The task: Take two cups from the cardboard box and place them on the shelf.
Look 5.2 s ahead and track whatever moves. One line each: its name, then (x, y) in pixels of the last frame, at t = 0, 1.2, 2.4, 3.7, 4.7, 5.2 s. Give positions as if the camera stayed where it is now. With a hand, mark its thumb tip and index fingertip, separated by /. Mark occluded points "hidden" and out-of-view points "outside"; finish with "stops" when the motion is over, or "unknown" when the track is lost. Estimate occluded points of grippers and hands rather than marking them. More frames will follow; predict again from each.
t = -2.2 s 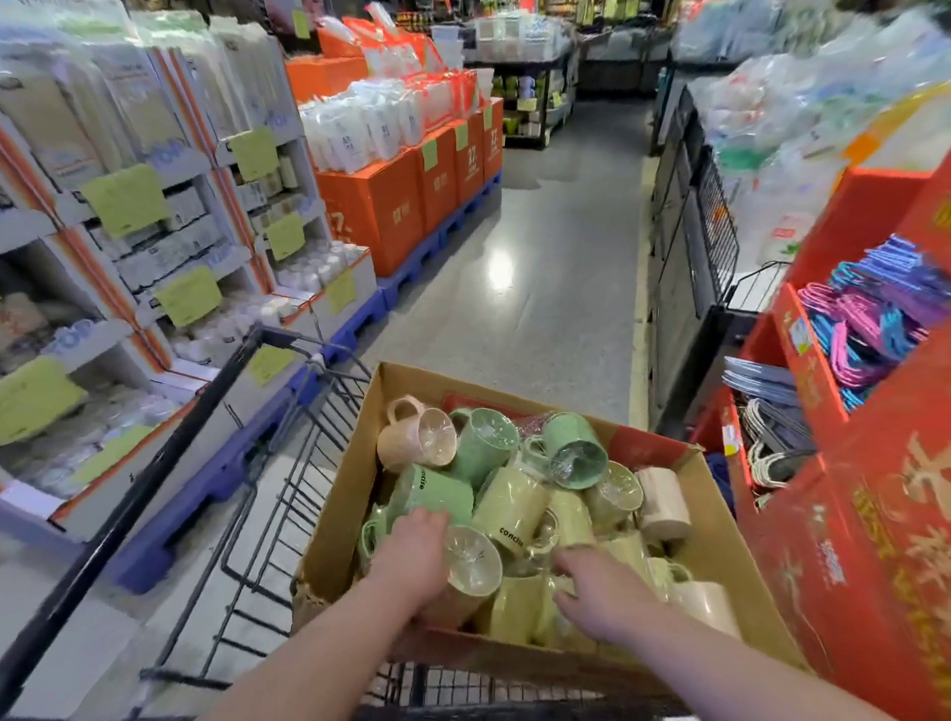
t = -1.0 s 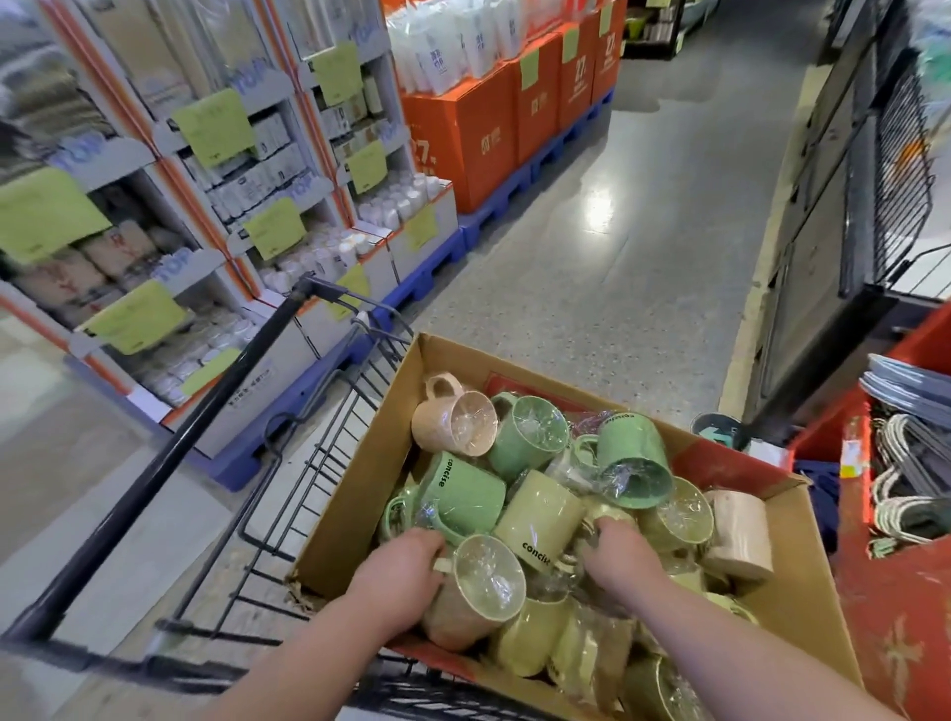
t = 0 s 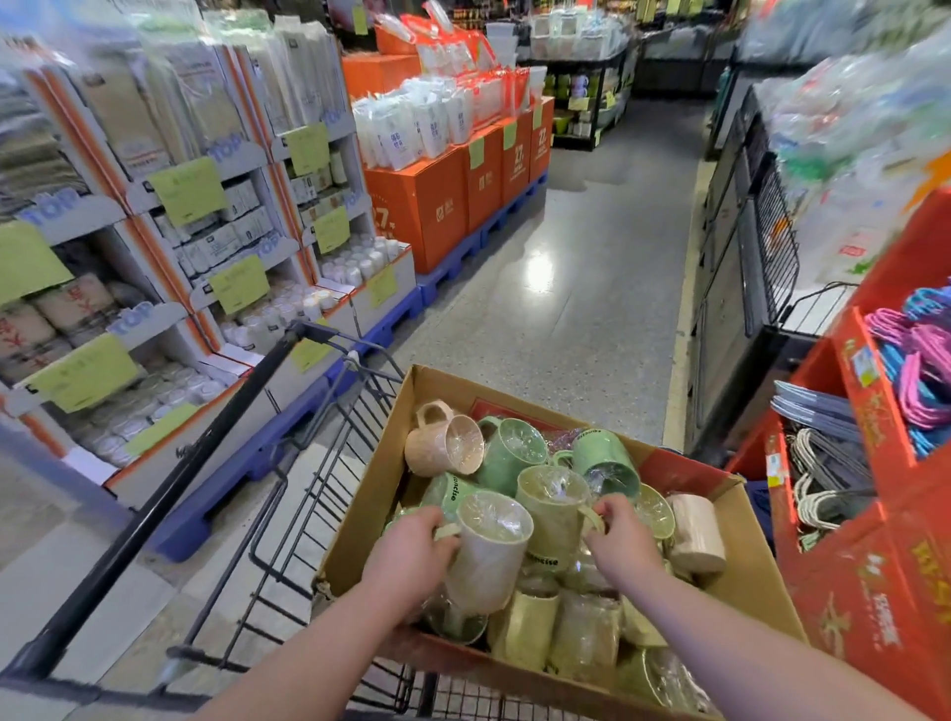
cream mug: (487, 550) (706, 699) hidden outside outside outside
yellow-green mug with lettering: (551, 514) outside hidden outside outside outside
left hand: (457, 527)/(450, 533) (661, 657)/(646, 631) unknown
right hand: (588, 527)/(591, 508) outside unknown

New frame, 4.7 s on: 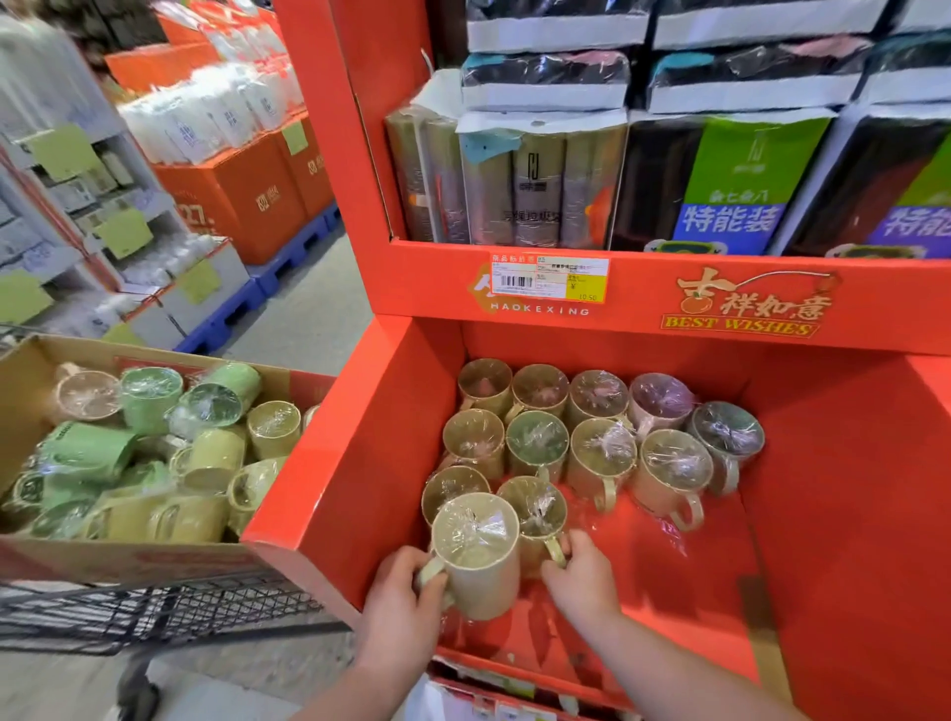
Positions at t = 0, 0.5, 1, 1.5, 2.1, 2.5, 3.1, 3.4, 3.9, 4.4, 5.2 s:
cream mug: (477, 553) (482, 557) (515, 551) (609, 545) (594, 541) (589, 544) (588, 524) (590, 516) (594, 519) (598, 509) (598, 509)
yellow-green mug with lettering: (535, 519) (525, 496) (530, 490) (530, 490) (532, 488) (530, 491) (527, 491) (527, 494) (527, 496) (528, 508) (528, 508)
left hand: (436, 569)/(438, 577) (438, 571)/(440, 577) (471, 555)/(471, 563) (587, 563)/(579, 546) (543, 532)/(546, 481) (530, 536)/(548, 492) (524, 535)/(545, 492) (524, 538)/(544, 492) (526, 538)/(537, 488) (510, 596)/(518, 548) outside
right hand: (552, 563)/(558, 557) (521, 557)/(535, 547) (572, 546)/(571, 551) (626, 530)/(628, 550) (627, 518)/(627, 526) (618, 508)/(621, 512) (617, 494)/(623, 497) (622, 489)/(624, 493) (619, 501)/(634, 501) (593, 568)/(602, 536) outside

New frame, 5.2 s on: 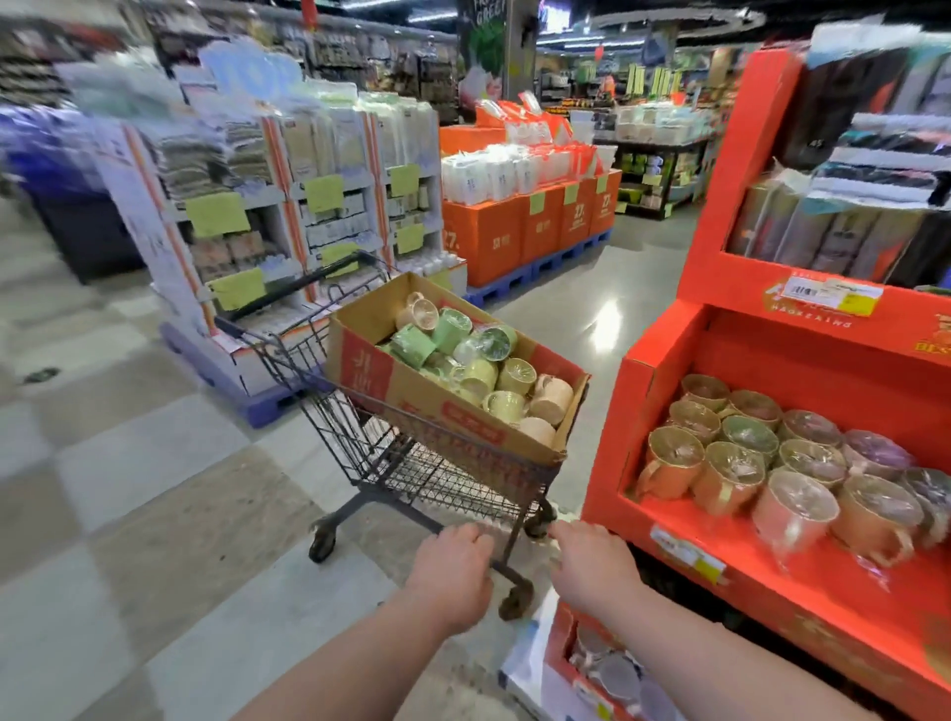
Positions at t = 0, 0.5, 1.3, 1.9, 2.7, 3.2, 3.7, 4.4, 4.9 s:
yellow-green mug: (432, 384) (432, 384) (432, 384) (432, 384) (432, 384) (432, 381) (432, 383) (427, 360) (434, 338)
yellow-green wrapped mug: (460, 401) (460, 401) (460, 401) (460, 401) (460, 401) (453, 400) (453, 400) (458, 377) (468, 360)
left hand: (485, 564)/(486, 540) (393, 565)/(394, 538) (384, 418)/(384, 410) (409, 361)/(413, 353) (416, 358)/(422, 353) (430, 374)/(429, 369) (430, 384)/(417, 382) (422, 352)/(423, 357) (430, 334)/(429, 336)
right hand: (557, 550)/(552, 531) (468, 535)/(466, 525) (435, 409)/(431, 401) (462, 370)/(463, 370) (457, 372)/(464, 373) (446, 382)/(465, 394) (452, 387)/(463, 394) (462, 361)/(471, 368) (469, 349)/(477, 356)

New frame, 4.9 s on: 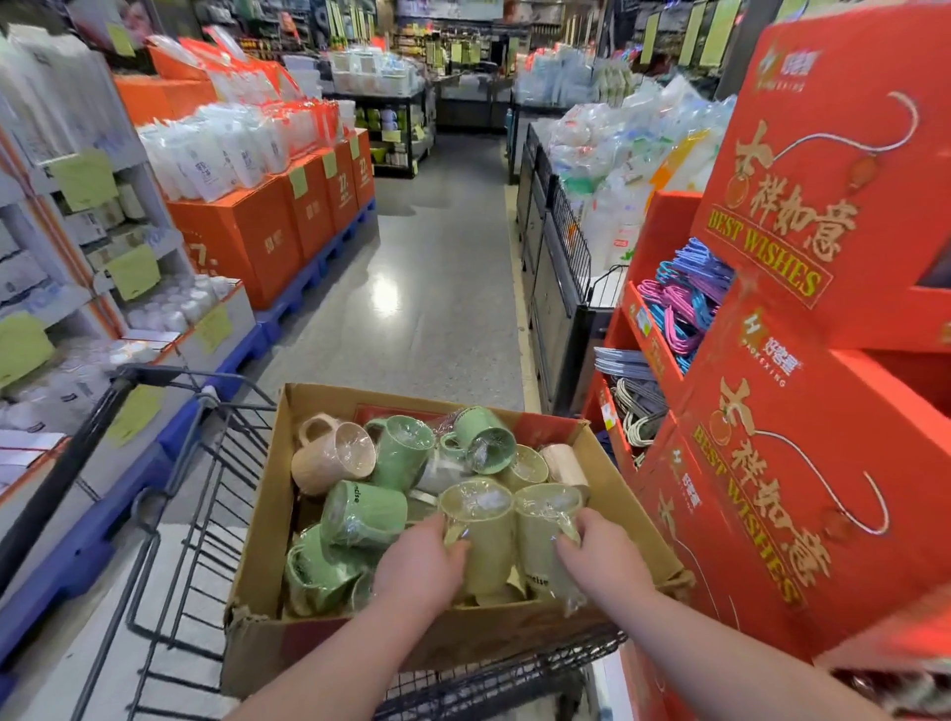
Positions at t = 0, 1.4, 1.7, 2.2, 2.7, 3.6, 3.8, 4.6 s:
yellow-green mug: (478, 532) outside outside outside outside outside outside outside
yellow-green wrapped mug: (547, 535) outside outside outside outside outside outside outside
left hand: (465, 529)/(456, 529) outside outside outside outside outside outside outside
right hand: (559, 527)/(567, 526) outside outside outside outside outside outside outside

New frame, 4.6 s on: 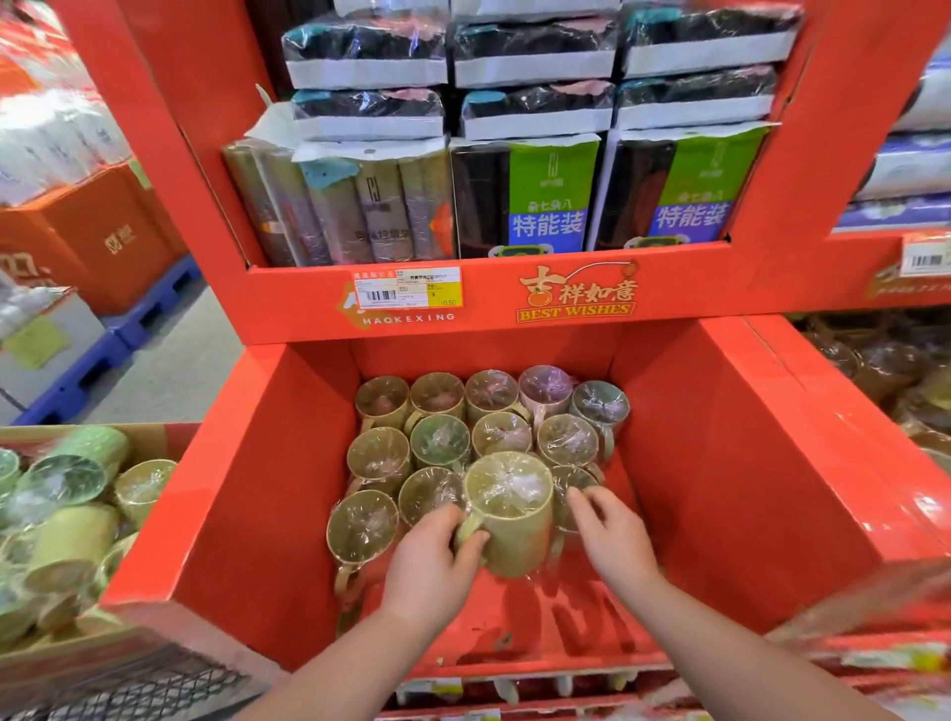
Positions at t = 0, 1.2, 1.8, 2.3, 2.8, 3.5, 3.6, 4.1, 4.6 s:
yellow-green mug: (510, 511) (644, 535) (623, 531) (622, 517) (628, 516) (623, 504) stops
left hand: (479, 526)/(469, 542) (579, 550)/(597, 500) (553, 532)/(579, 481) (552, 532)/(576, 482) (549, 533)/(576, 483) (558, 539)/(572, 481) (555, 541)/(571, 481) (531, 560)/(530, 506) (419, 689)/(422, 609)
right hand: (569, 491)/(567, 511) (624, 556)/(661, 460) (635, 529)/(629, 461) (623, 521)/(622, 457) (615, 524)/(618, 466) (609, 519)/(614, 465) (610, 520)/(616, 466) (591, 551)/(571, 496) (499, 647)/(470, 578)

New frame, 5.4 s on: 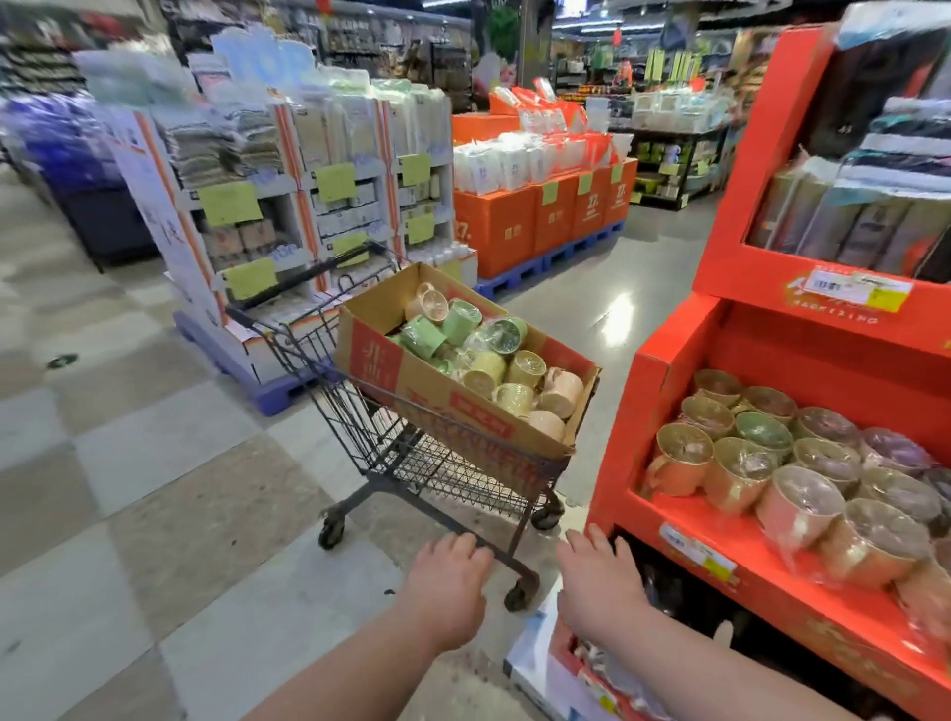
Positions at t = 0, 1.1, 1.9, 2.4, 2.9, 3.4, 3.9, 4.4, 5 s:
mint green mug: (505, 334) (505, 334) (505, 334) (505, 334) (505, 334) (505, 334) (510, 335) (488, 298) (452, 310)
left hand: (480, 584)/(488, 542) (352, 435)/(358, 412) (371, 351)/(387, 337) (402, 334)/(417, 321) (449, 334)/(459, 328) (486, 332)/(497, 324) (488, 331)/(494, 329) (473, 296)/(472, 298) (438, 306)/(437, 310)
right hand: (570, 579)/(555, 530) (422, 420)/(412, 398) (427, 379)/(438, 357) (464, 364)/(474, 351) (499, 344)/(510, 336) (496, 362)/(504, 360) (501, 368)/(505, 366) (492, 355)/(498, 354) (471, 359)/(496, 347)

